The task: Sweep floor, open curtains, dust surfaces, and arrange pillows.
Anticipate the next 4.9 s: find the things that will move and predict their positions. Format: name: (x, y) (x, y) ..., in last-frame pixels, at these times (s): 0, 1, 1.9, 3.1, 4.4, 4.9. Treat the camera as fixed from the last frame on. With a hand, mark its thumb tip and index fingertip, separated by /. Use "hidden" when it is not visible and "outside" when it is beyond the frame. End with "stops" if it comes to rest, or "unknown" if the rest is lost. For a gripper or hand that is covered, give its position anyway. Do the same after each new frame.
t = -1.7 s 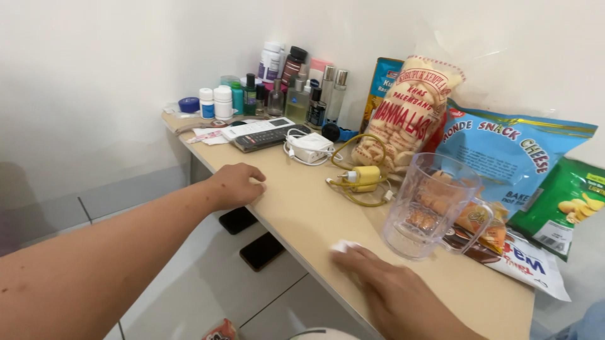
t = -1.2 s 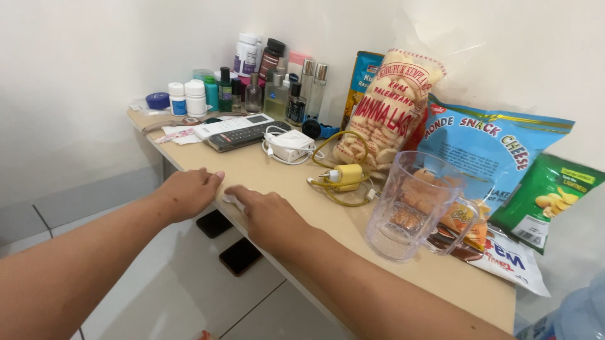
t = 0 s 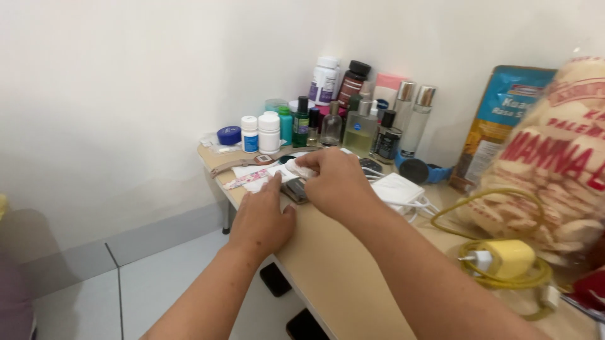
crumpled white tissue: (302, 170) (212, 157) (309, 147) (281, 195) (294, 241) (350, 308)
left hand: (288, 207)/(272, 173) (242, 195)/(212, 179) (249, 193)/(255, 166) (247, 193)/(237, 176) (238, 264)/(278, 222) (244, 272)/(275, 222)
right hand: (306, 185)/(300, 166) (221, 154)/(218, 154) (313, 141)/(301, 142) (294, 222)/(275, 190) (310, 264)/(301, 259) outside/(355, 315)

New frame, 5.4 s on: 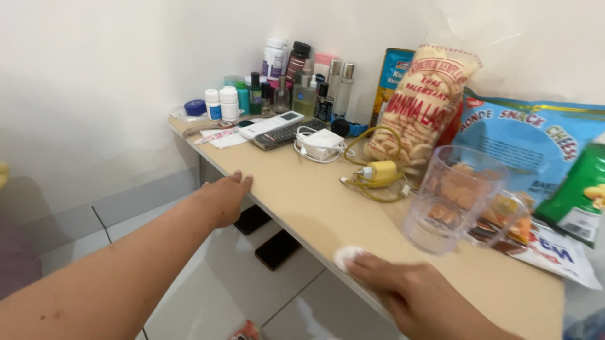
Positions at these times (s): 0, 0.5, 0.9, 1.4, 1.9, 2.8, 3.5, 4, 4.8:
crumpled white tissue: (348, 257) (324, 234) (514, 323) (510, 277) (372, 275) (387, 282) (308, 244) (346, 256) (423, 265)
left hand: (226, 208)/(249, 176) (267, 225)/(296, 200) (305, 225)/(303, 198) (318, 231)/(303, 201) (319, 232)/(307, 200) (319, 230)/(305, 199) (285, 211)/(300, 198) stops
right hand: (385, 292)/(350, 265) (346, 258)/(325, 242) outside/(508, 319) (543, 321)/(506, 285) (393, 308)/(373, 284) (407, 304)/(391, 281) (338, 266)/(310, 250) (372, 279)/(345, 260) (448, 293)/(419, 265)

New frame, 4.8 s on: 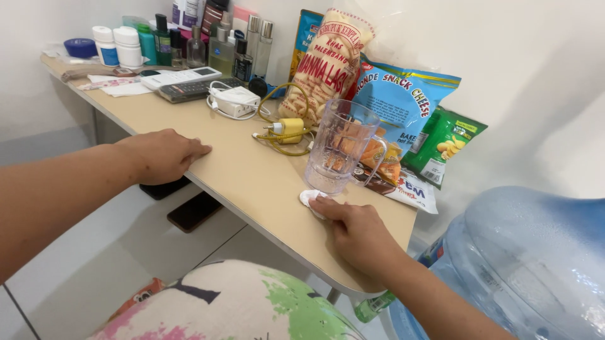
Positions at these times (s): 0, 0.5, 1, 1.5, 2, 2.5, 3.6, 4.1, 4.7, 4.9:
crumpled white tissue: (313, 199) (246, 188) (174, 145) (136, 104) (260, 171) (575, 180) hidden hidden (566, 202) (559, 196)
left hand: (190, 158)/(208, 151) (188, 157)/(208, 151) (158, 148)/(164, 139) (124, 152)/(125, 113) (217, 159)/(223, 139) (206, 171)/(203, 160) outside outside (566, 262)/(512, 204) (574, 264)/(501, 206)
right hand: (331, 219)/(311, 200) (264, 208)/(244, 194) (189, 158)/(167, 151) (151, 117)/(140, 107) (272, 182)/(256, 174) (592, 205)/(563, 188) outside outside (566, 229)/(562, 206) (515, 186)/(526, 204)

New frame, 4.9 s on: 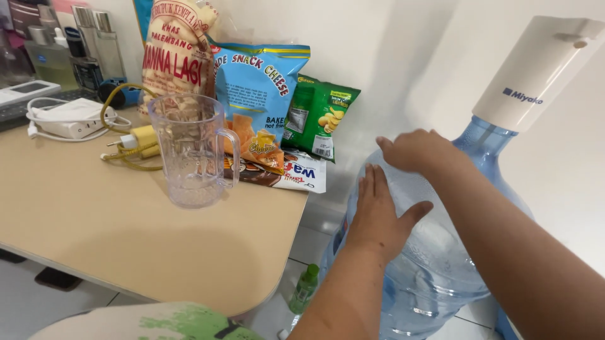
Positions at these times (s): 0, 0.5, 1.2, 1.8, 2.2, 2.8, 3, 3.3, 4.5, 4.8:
crumpled white tissue: (411, 147) (403, 138) (468, 192) (434, 139) (439, 140) (453, 144) (408, 143) (452, 182) (478, 192) (423, 165)
left hand: (430, 207)/(372, 167) (428, 217)/(360, 171) (373, 239)/(391, 173) (373, 234)/(402, 178) (374, 237)/(403, 178) (372, 238)/(403, 178) (372, 238)/(391, 178) (376, 238)/(390, 177) (380, 219)/(389, 176) (377, 212)/(390, 174)
right hand: (383, 144)/(399, 157) (396, 155)/(394, 149) (483, 234)/(468, 202) (478, 122)/(458, 138) (475, 125)/(453, 148) (424, 179)/(445, 146) (394, 170)/(403, 149) (457, 223)/(450, 185) (477, 226)/(478, 202) (418, 191)/(417, 176)

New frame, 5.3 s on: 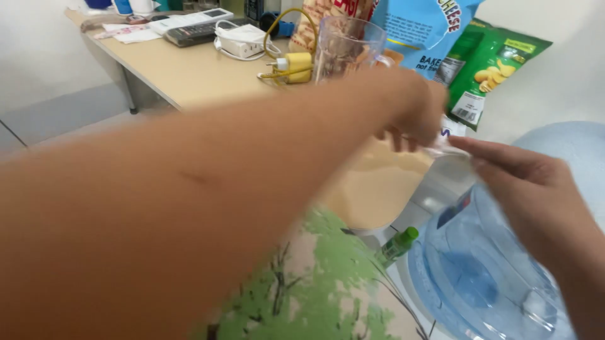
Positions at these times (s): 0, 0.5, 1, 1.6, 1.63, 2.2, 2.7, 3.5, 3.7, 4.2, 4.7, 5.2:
crumpled white tissue: (444, 147) (373, 145) (359, 158) (315, 166) (312, 162) (238, 135) (228, 107) (193, 93) (192, 92) (188, 93) (269, 62) (270, 73)
yellow and red tissue pack: hidden hidden hidden hidden hidden (141, 214) (141, 214) (141, 214) (144, 228) (31, 90) (188, 64) (190, 65)
left hand: (438, 143)/(429, 138) (360, 129)/(358, 128) (351, 158)/(346, 145) (277, 143)/(278, 128) (275, 143)/(278, 128) (242, 131)/(249, 106) (201, 120)/(203, 93) (184, 285)/(188, 229) (175, 282)/(179, 233) outside (150, 17)/(148, 14) (162, 19)/(154, 34)
right hand: (481, 153)/(465, 138) (397, 145)/(377, 138) (367, 135)/(352, 137) (322, 166)/(315, 154) (321, 162)/(313, 150) (251, 140)/(236, 133) (229, 115)/(214, 110) (197, 94)/(182, 90) (196, 93)/(181, 89) (194, 95)/(179, 89) (260, 61)/(264, 55) (245, 68)/(264, 68)

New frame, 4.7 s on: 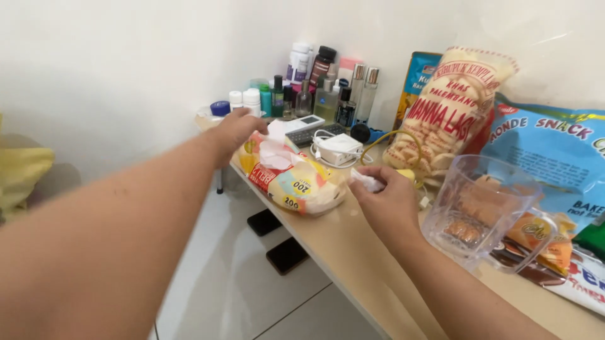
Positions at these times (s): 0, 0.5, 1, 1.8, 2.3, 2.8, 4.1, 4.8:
crumpled white tissue: (366, 180) (362, 187) (362, 168) (369, 207) (373, 231) (365, 232) hidden hidden
yellow and red tissue pack: (288, 178) (297, 188) (302, 184) (298, 184) (301, 187) (308, 186) stops
left hand: (260, 134)/(257, 128) (269, 135)/(260, 145) (254, 128)/(246, 122) (247, 147)/(243, 153) (259, 134)/(250, 139) (253, 144)/(253, 147) (262, 101)/(256, 89) (268, 109)/(269, 112)
right hand: (358, 180)/(360, 172) (339, 181)/(354, 179) (338, 171)/(353, 161) (345, 189)/(369, 208) (350, 203)/(357, 234) (344, 201)/(348, 232) (353, 180)/(362, 173) (333, 141)/(337, 140)

